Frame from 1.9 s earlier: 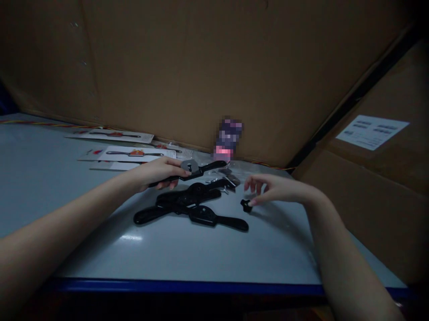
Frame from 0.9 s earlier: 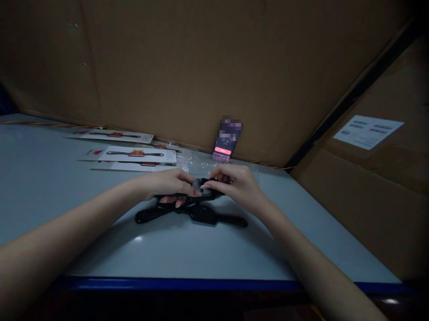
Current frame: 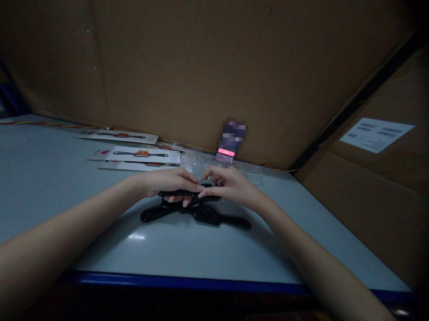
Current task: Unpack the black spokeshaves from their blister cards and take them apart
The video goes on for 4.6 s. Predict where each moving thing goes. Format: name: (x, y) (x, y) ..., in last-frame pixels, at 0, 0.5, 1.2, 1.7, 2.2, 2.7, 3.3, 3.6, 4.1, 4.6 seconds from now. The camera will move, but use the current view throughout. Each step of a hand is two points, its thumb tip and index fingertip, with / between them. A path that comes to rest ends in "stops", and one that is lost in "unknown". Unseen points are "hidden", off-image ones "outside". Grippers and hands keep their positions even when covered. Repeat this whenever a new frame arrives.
black spokeshave: (201, 194) (205, 194) (205, 194) (204, 194) (204, 191) (195, 165) (200, 174) (202, 178) (204, 186) (207, 182)
small black spokeshave cap: (206, 186) (208, 188) (208, 188) (206, 186) (206, 184) (194, 161) (200, 170) (202, 173) (203, 177) (206, 173)
small silver thumbscrew: hidden hidden hidden hidden hidden (230, 183) (230, 183) (219, 172) (206, 178) (210, 173)
left hand: (208, 192)/(199, 200) (209, 191)/(193, 198) (208, 191)/(193, 197) (209, 190)/(194, 197) (205, 191)/(190, 197) (196, 166)/(187, 173) (201, 175)/(193, 183) (203, 179)/(194, 186) (204, 184)/(195, 191) (209, 180)/(203, 189)
right hand: (201, 197)/(206, 185) (212, 184)/(210, 188) (211, 182)/(212, 189) (209, 189)/(210, 186) (212, 178)/(210, 179) (230, 193)/(229, 183) (231, 193)/(231, 190) (225, 178)/(220, 174) (210, 179)/(210, 182) (209, 178)/(211, 174)

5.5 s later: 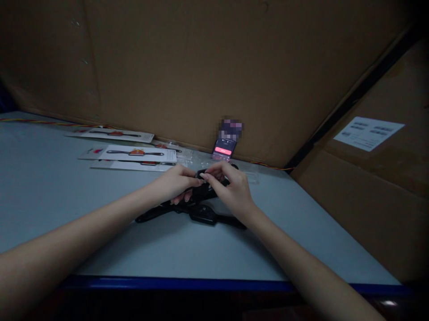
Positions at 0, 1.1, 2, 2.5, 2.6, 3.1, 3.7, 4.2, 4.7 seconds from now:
right hand: (206, 176)/(206, 175) (205, 189)/(204, 182) (208, 180)/(202, 179) (209, 179)/(206, 175) (207, 178)/(210, 179) (207, 179)/(208, 176) (214, 177)/(210, 173) (206, 178)/(213, 182) (213, 177)/(203, 172)

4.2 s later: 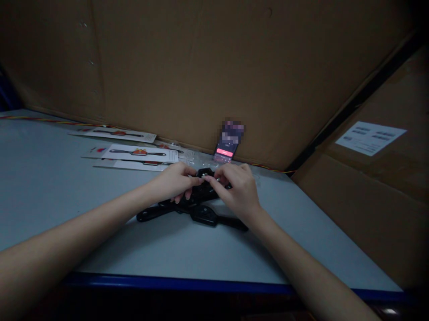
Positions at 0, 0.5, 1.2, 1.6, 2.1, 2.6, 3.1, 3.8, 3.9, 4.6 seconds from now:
right hand: (208, 178)/(214, 182) (215, 178)/(205, 172) (215, 180)/(207, 173) (211, 184)/(202, 175) (214, 183)/(201, 174) (212, 188)/(205, 185) (215, 183)/(205, 175) (216, 181)/(208, 176) (214, 185)/(206, 181) (214, 183)/(208, 174)

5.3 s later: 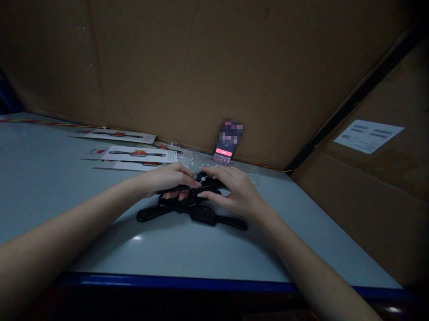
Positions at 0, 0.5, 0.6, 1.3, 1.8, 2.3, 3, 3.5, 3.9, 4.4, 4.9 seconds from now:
small silver thumbscrew: (203, 178) (204, 181) (205, 181) (204, 179) (204, 177) (204, 184) (201, 183) (204, 183) (201, 181) (205, 188) (202, 176)
left hand: (203, 186)/(193, 193) (205, 189)/(193, 195) (204, 189)/(193, 196) (206, 184)/(196, 192) (200, 184)/(190, 192) (201, 189)/(186, 197) (202, 190)/(185, 195) (199, 192)/(184, 196) (194, 195)/(185, 194) (201, 194)/(186, 199) (199, 183)/(184, 188)
right hand: (203, 195)/(202, 172) (205, 185)/(209, 183) (206, 184)/(209, 183) (207, 177)/(210, 182) (209, 186)/(206, 173) (207, 191)/(214, 192) (210, 188)/(198, 180) (213, 186)/(201, 170) (211, 191)/(208, 186) (211, 195)/(220, 200) (229, 169)/(227, 159)

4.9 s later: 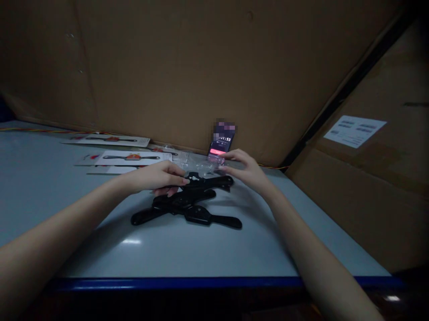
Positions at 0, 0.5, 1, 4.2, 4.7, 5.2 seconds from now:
black spokeshave: (194, 183) (176, 155) (192, 164) (230, 172) stops
small black spokeshave cap: (194, 177) (174, 150) (191, 161) hidden hidden hidden
small silver thumbscrew: (195, 178) (174, 149) (193, 163) hidden hidden hidden
clear plastic blister shell: (203, 162) (206, 166) (189, 180) (226, 165) (225, 167) (223, 167)
left hand: (192, 185)/(178, 191) (174, 153)/(170, 161) (187, 169)/(189, 174) unknown
right hand: (222, 170)/(219, 160) (229, 172)/(234, 156) (205, 185)/(198, 164) (224, 175)/(233, 170) (223, 178)/(232, 171) (219, 179)/(230, 172)

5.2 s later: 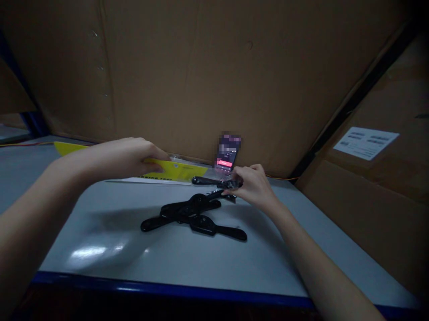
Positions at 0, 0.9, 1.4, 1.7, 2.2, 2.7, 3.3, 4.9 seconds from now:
black spokeshave: (232, 185) (232, 179) (228, 184) (228, 185) (219, 185) (199, 173) (200, 172) (161, 163)
small black spokeshave cap: hidden hidden hidden hidden hidden (199, 172) (201, 170) (161, 161)
clear plastic blister shell: (227, 179) (230, 177) (226, 182) (226, 183) (219, 184) (197, 171) (197, 169) (159, 163)
yellow spokeshave backing card: (141, 168) (182, 163) (184, 168) (185, 172) (210, 176) (192, 164) (193, 166) (156, 164)
left hand: (161, 169)/(168, 170) (148, 141)/(147, 134) (160, 155)/(170, 147) (163, 169)/(172, 159) (204, 189)/(212, 177) (171, 168)/(173, 158) (172, 165)/(174, 159) (144, 160)/(131, 160)
right hand: (224, 190)/(234, 184) (227, 183)/(232, 178) (223, 188)/(226, 172) (221, 189)/(227, 176) (218, 191)/(222, 181) (240, 173)/(241, 169) (250, 162)/(239, 160) (233, 170)/(232, 170)

